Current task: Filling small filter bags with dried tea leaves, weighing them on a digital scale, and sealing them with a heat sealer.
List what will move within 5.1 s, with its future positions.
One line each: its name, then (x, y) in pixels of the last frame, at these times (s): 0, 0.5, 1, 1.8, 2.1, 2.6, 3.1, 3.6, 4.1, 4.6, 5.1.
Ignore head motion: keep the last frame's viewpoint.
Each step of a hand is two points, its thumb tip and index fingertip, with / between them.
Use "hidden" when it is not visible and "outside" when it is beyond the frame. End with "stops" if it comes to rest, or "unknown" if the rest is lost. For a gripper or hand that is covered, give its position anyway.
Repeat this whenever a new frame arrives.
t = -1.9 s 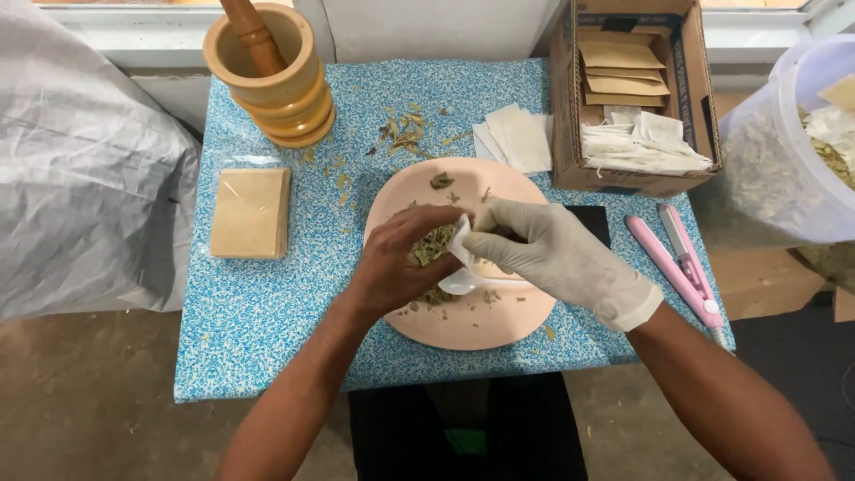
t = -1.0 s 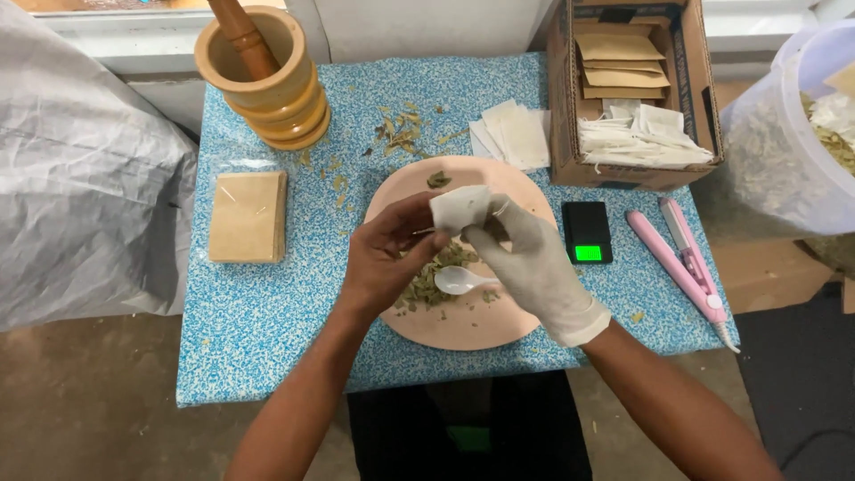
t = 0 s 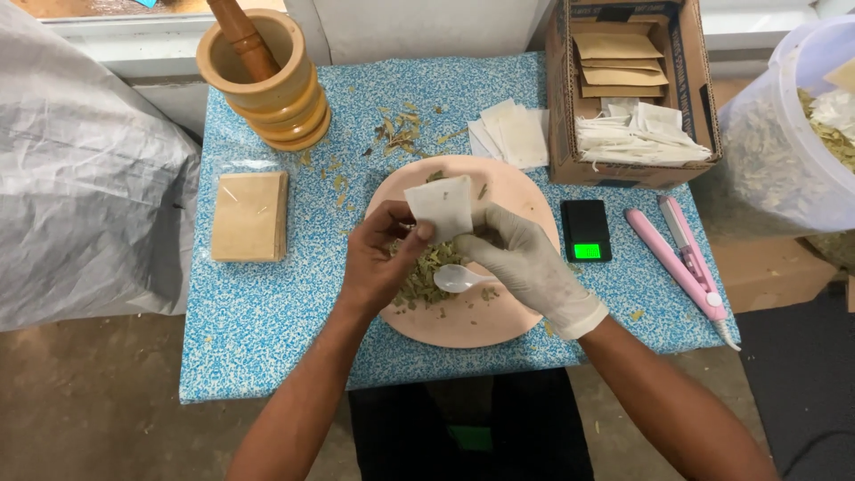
white filter bag: (441, 208) (413, 202) (406, 210) (419, 246) (427, 249) (435, 253) (435, 254) (441, 261) (432, 244) (419, 241) (470, 250)
white plastic spoon: (473, 279) (473, 279) (499, 254) (494, 249) (508, 237) (485, 253) (486, 253) (479, 249) (462, 226) (486, 272) (481, 282)
left hand: (429, 230)/(427, 216) (431, 209)/(430, 205) (411, 223)/(408, 201) (450, 244)/(431, 227) (453, 244)/(435, 229) (442, 254)/(439, 231) (442, 253)/(440, 231) (444, 258)/(444, 237) (457, 261)/(432, 222) (449, 236)/(423, 213) (469, 267)/(469, 229)
right hand: (448, 243)/(453, 232) (498, 267)/(494, 241) (525, 253)/(525, 254) (518, 246)/(518, 249) (544, 233)/(537, 231) (520, 248)/(497, 233) (525, 247)/(507, 232) (553, 219)/(532, 244) (561, 222)/(524, 247) (505, 280)/(508, 265) (478, 259)/(478, 236)

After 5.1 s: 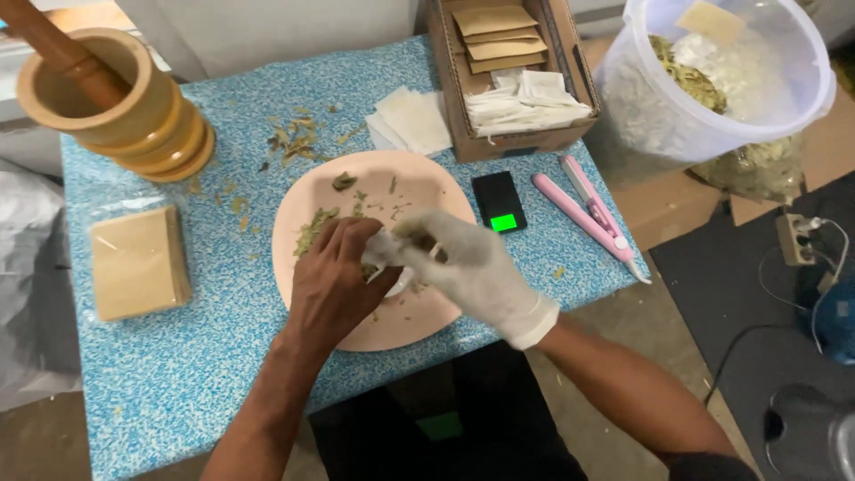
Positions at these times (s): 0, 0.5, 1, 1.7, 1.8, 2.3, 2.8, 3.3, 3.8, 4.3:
white filter bag: (383, 249) (509, 176) (505, 177) (506, 177) (507, 177) (505, 176) (499, 178) (503, 174) (508, 205) (507, 203)
left hand: (392, 264)/(379, 227) (321, 231)/(259, 175) (322, 231)/(274, 177) (325, 232)/(285, 179) (325, 232)/(288, 180) (326, 233)/(293, 184) (319, 226)/(295, 186) (313, 228)/(293, 186) (311, 223)/(292, 185) (306, 223)/(290, 186)
right hand: (388, 257)/(386, 234) (522, 168)/(519, 153) (512, 179)/(515, 153) (513, 184)/(516, 154) (515, 184)/(515, 155) (516, 184)/(513, 156) (518, 183)/(513, 160) (522, 168)/(527, 158) (546, 222)/(538, 219) (547, 211)/(536, 198)

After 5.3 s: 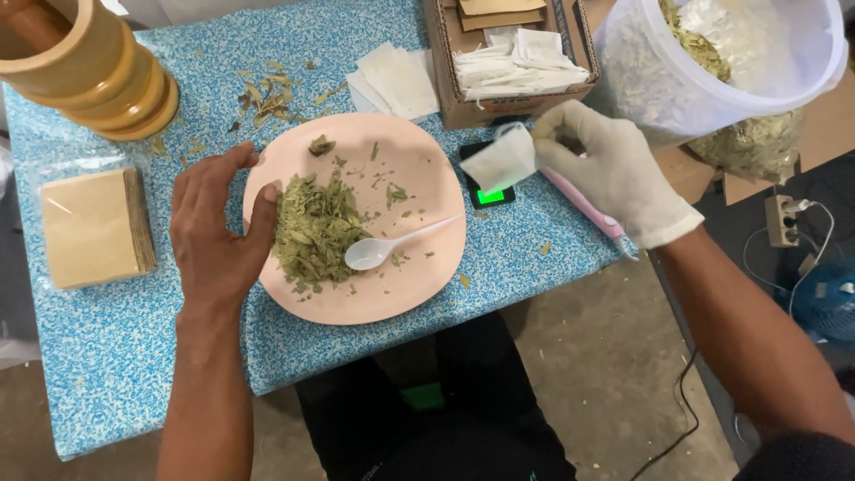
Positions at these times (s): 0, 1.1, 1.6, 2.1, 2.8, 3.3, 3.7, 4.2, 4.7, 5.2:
white filter bag: (500, 162) (493, 165) (493, 165) (493, 163) (495, 159) (503, 143) (427, 171) (394, 205) (401, 192) (424, 220)
pink heat sealer: (583, 203) (583, 203) (583, 203) (583, 203) (583, 203) (583, 203) (583, 203) (583, 203) (583, 203) (593, 186)
left hand: (268, 184)/(248, 143) (243, 178)/(218, 143) (236, 186)/(216, 154) (248, 195)/(228, 154) (237, 186)/(220, 151) (228, 171)/(228, 152) (430, 222)/(393, 152) (418, 231)/(391, 169) (380, 209)/(398, 194) (434, 241)/(405, 175)
right hand: (527, 150)/(533, 134) (580, 161)/(570, 149) (559, 179)/(538, 159) (541, 186)/(517, 154) (539, 175)/(521, 153) (535, 163)/(521, 145) (450, 175)/(449, 112) (404, 202)/(403, 183) (560, 158)/(583, 131) (564, 204)/(583, 168)

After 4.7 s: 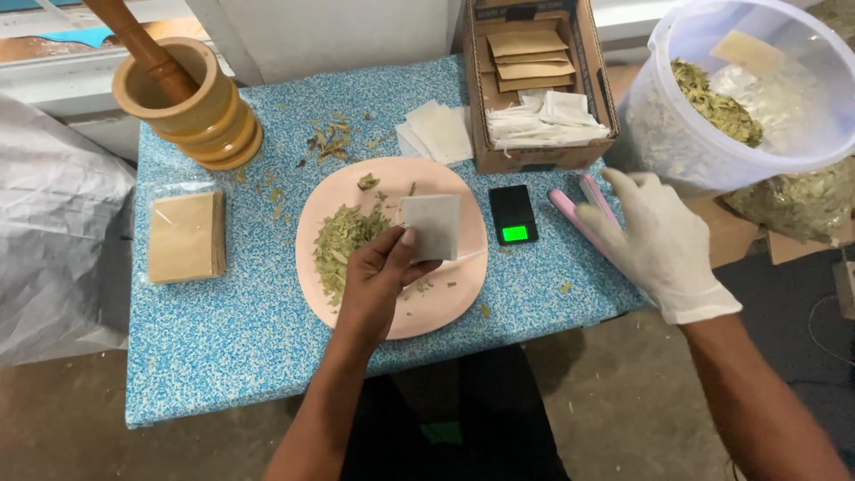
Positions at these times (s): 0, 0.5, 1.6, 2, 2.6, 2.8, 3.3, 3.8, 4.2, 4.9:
white filter bag: (432, 226) (449, 251) (469, 290) (443, 292) (417, 274) (421, 271) (422, 268) (420, 259) stops
pink heat sealer: (588, 218) (594, 227) (502, 284) (458, 286) (431, 254) (430, 249) (430, 246) (416, 238) (427, 249) (423, 246)
left hand: (410, 238)/(428, 227) (454, 269)/(435, 211) (461, 295)/(471, 279) (438, 296)/(433, 250) (398, 283)/(390, 243) (389, 263)/(393, 235) (385, 241)/(390, 229) (363, 256)/(360, 226) (413, 267)/(405, 231) (419, 263)/(414, 248)
right hand: (574, 205)/(600, 183) (585, 249)/(605, 217) (509, 298)/(483, 263) (478, 293)/(451, 265) (446, 281)/(425, 243) (448, 270)/(426, 237) (457, 265)/(440, 237) (461, 261)/(439, 226) (462, 264)/(441, 223) (456, 262)/(431, 217)

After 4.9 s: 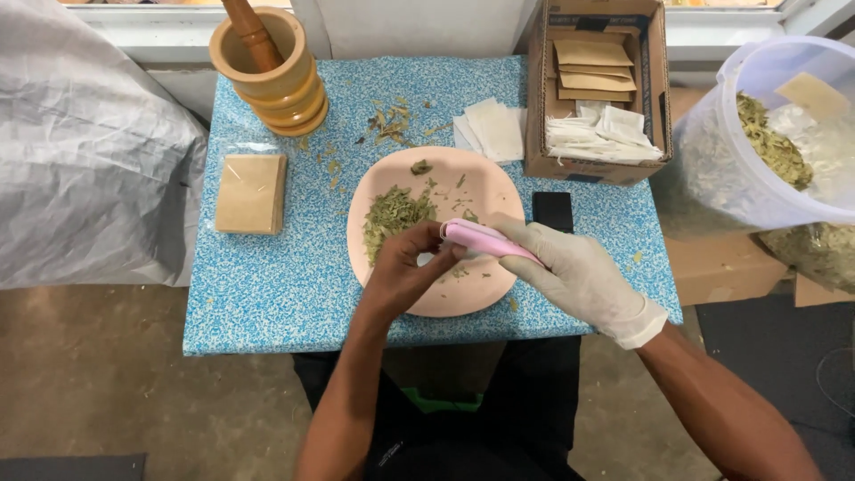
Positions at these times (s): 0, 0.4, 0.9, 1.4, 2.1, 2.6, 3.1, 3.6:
pink heat sealer: (493, 242) (489, 228) (483, 222) stops
left hand: (465, 252)/(461, 238) (458, 241)/(453, 228) (453, 237)/(448, 226) (446, 233)/(445, 227) (445, 235)/(442, 226) (445, 235)/(442, 230) stops
right hand: (500, 257)/(484, 212) (497, 245)/(493, 207) (488, 237)/(490, 202) (485, 239)/(487, 204) (481, 241)/(483, 206) (488, 237)/(479, 215) stops

